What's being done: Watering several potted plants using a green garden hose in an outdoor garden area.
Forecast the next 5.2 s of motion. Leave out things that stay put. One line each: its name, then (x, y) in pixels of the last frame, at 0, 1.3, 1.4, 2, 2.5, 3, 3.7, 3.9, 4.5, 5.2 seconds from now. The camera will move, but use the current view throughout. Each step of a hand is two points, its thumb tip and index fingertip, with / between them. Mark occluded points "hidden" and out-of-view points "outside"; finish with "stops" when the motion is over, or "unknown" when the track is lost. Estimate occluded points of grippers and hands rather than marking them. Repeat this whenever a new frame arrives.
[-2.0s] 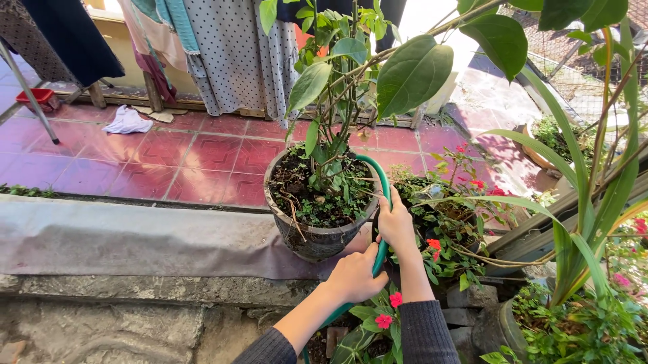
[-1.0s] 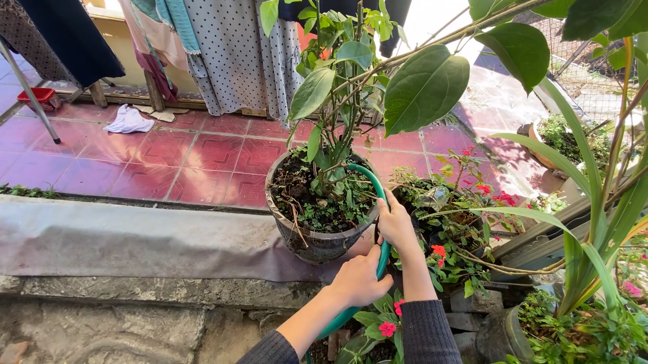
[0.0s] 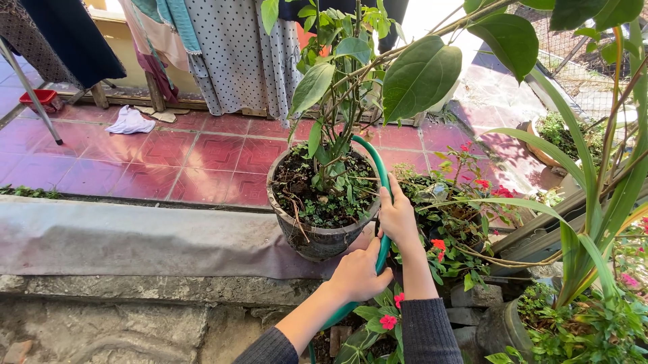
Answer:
green garden hose: (385, 248) (317, 311) (307, 313) (300, 330) (292, 312) (301, 315) (273, 305) (264, 295) (241, 276) (243, 240)
left hand: (389, 271)/(380, 248) (309, 342)/(309, 311) (299, 344)/(303, 302) (287, 362)/(291, 334) (283, 346)/(291, 307) (292, 348)/(301, 306) (265, 337)/(273, 316) (256, 325)/(260, 307) (237, 299)/(241, 289) (240, 261)/(243, 251)
right hand: (382, 190)/(388, 173) (330, 256)/(346, 243) (316, 256)/(330, 238) (322, 271)/(343, 257) (301, 255)/(316, 240) (311, 252)/(329, 237) (283, 243)/(302, 225) (276, 236)/(297, 220) (249, 218)/(271, 201) (248, 186)/(270, 172)

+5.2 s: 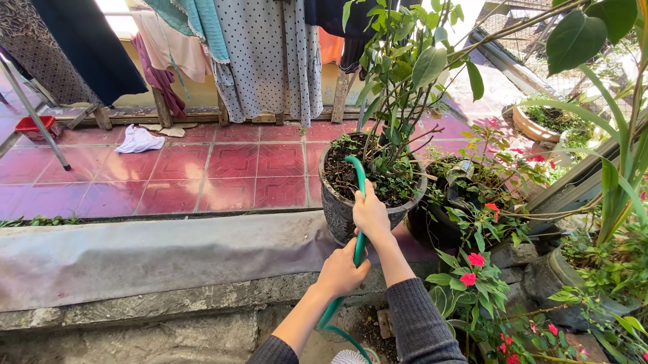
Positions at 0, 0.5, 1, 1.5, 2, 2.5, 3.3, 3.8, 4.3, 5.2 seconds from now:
green garden hose: (360, 243) (360, 230) (362, 228) (359, 225) (360, 231) (374, 258) (432, 301) (467, 292) (481, 275) (492, 222)
left hand: (367, 261)/(362, 253) (368, 248)/(363, 239) (367, 245)/(363, 237) (362, 241)/(359, 234) (364, 248)/(361, 242) (379, 279)/(375, 267) (436, 327)/(433, 314) (472, 317)/(465, 305) (492, 299)/(482, 286) (506, 241)/(497, 233)
right hand: (358, 193)/(368, 180) (355, 183)/(362, 169) (359, 182)/(368, 168) (362, 177)/(373, 164) (361, 185)/(371, 172) (372, 209)/(380, 194) (433, 247)/(439, 232) (473, 240)/(480, 227) (478, 224)/(478, 212) (485, 181)/(482, 171)

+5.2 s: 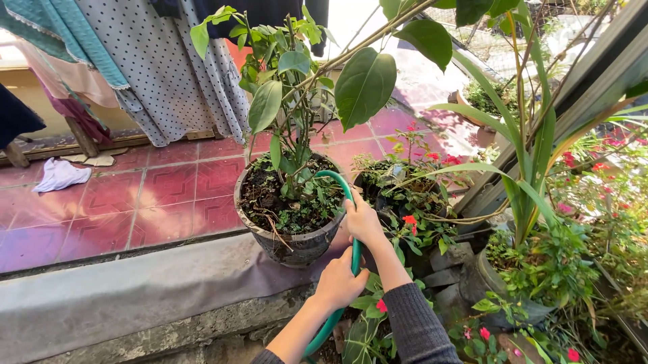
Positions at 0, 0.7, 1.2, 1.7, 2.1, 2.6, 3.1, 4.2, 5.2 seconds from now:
green garden hose: (356, 249) (352, 226) (352, 228) (363, 236) (390, 258) (410, 279) (411, 281) stops
left hand: (365, 271)/(360, 261) (360, 244)/(354, 236) (363, 247)/(356, 240) (370, 256)/(364, 246) (394, 280)/(384, 271) (407, 304)/(397, 289) (408, 308)/(398, 292) stops
right hand: (348, 202)/(351, 188) (341, 179)/(346, 165) (341, 181)/(345, 168) (356, 188)/(358, 175) (392, 209)/(400, 195) (415, 235)/(427, 222) (417, 237)/(428, 224) (419, 241)/(430, 229) (420, 242)/(431, 231)

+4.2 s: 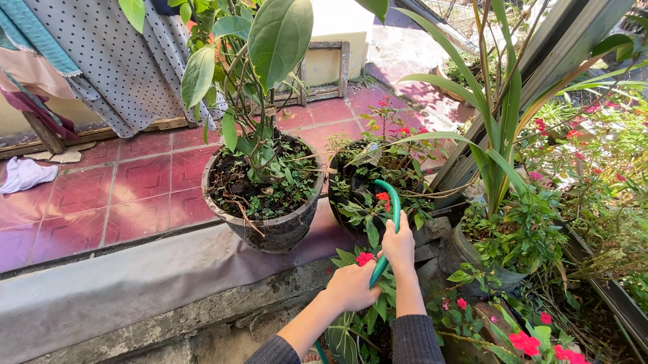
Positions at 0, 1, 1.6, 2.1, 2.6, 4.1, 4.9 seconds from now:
green garden hose: (382, 264) (383, 265) (383, 265) (382, 266) (376, 264) (367, 246) (383, 215)
left hand: (376, 288)/(368, 275) (377, 289)/(369, 277) (378, 289)/(369, 277) (377, 290)/(371, 277) (373, 289)/(365, 274) (365, 268)/(357, 256) (383, 235)/(374, 222)
right hand: (389, 222)/(402, 210) (389, 223)/(402, 212) (391, 223)/(404, 212) (389, 222)/(401, 210) (380, 218)/(391, 205) (371, 199)/(384, 185) (387, 168)/(398, 156)

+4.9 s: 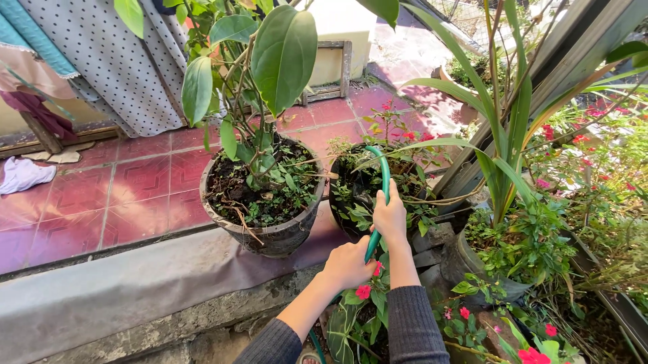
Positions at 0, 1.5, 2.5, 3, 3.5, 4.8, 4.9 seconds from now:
green garden hose: (375, 241) (417, 238) (406, 287) (282, 324) (134, 319) (181, 85) (189, 75)
left hand: (375, 263)/(365, 248) (412, 259)/(403, 246) (398, 309)/(391, 294) (273, 351)/(268, 337) (119, 349)/(123, 334) (171, 93)/(175, 92) (178, 81)/(185, 79)
right hand: (380, 193)/(391, 178) (431, 191)/(445, 179) (428, 238)/(448, 226) (302, 271)/(319, 253) (146, 258)/(164, 241) (200, 55)/(222, 58) (209, 49)/(230, 55)

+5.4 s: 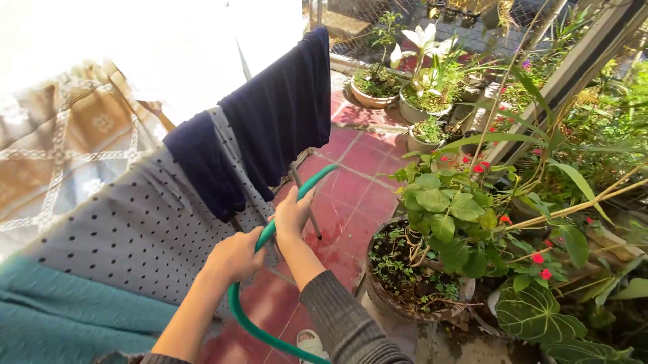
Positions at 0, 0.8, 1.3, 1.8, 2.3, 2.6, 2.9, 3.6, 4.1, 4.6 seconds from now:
green garden hose: (267, 233) (341, 132) (396, 123) (419, 133) (427, 95) (422, 93) (428, 95) (441, 105) stops
left hand: (260, 250)/(257, 244) (336, 139)/(334, 134) (396, 133)/(393, 121) (422, 138)/(425, 138) (427, 103)/(430, 102) (420, 109)/(424, 105) (425, 109)/(428, 103) (440, 110)/(440, 111) (444, 114)/(443, 115) (444, 115)/(445, 115)
right hand: (295, 187)/(311, 182) (353, 102)/(356, 102) (407, 90)/(419, 85) (429, 106)/(439, 103) (441, 71)/(449, 70) (440, 64)/(451, 66) (444, 67)/(453, 69) (454, 87)/(464, 89) stops

